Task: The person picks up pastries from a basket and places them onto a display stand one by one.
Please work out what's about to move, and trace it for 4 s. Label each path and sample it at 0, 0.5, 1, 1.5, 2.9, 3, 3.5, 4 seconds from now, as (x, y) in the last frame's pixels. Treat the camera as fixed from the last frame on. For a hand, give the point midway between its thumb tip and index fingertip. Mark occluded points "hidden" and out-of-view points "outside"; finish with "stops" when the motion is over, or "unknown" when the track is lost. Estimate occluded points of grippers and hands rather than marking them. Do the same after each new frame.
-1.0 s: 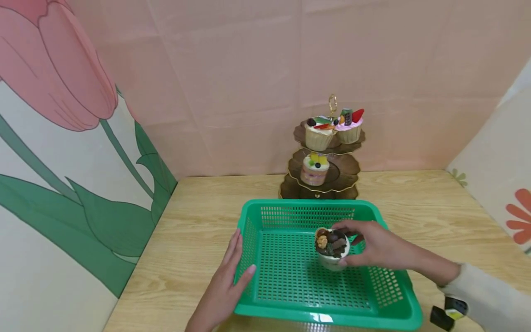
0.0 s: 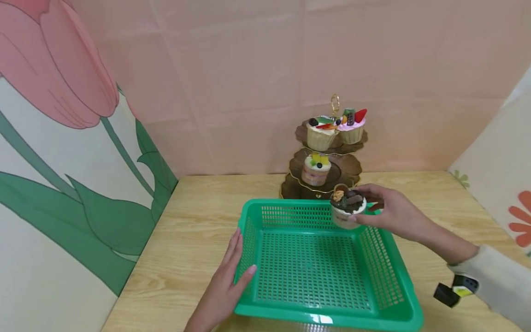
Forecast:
chocolate-topped cup cake: (348, 207) (355, 193) (359, 182) (356, 172) (345, 164) stops
right hand: (362, 204) (369, 191) (371, 181) (368, 171) (357, 158) (356, 158) (355, 162) (355, 162)

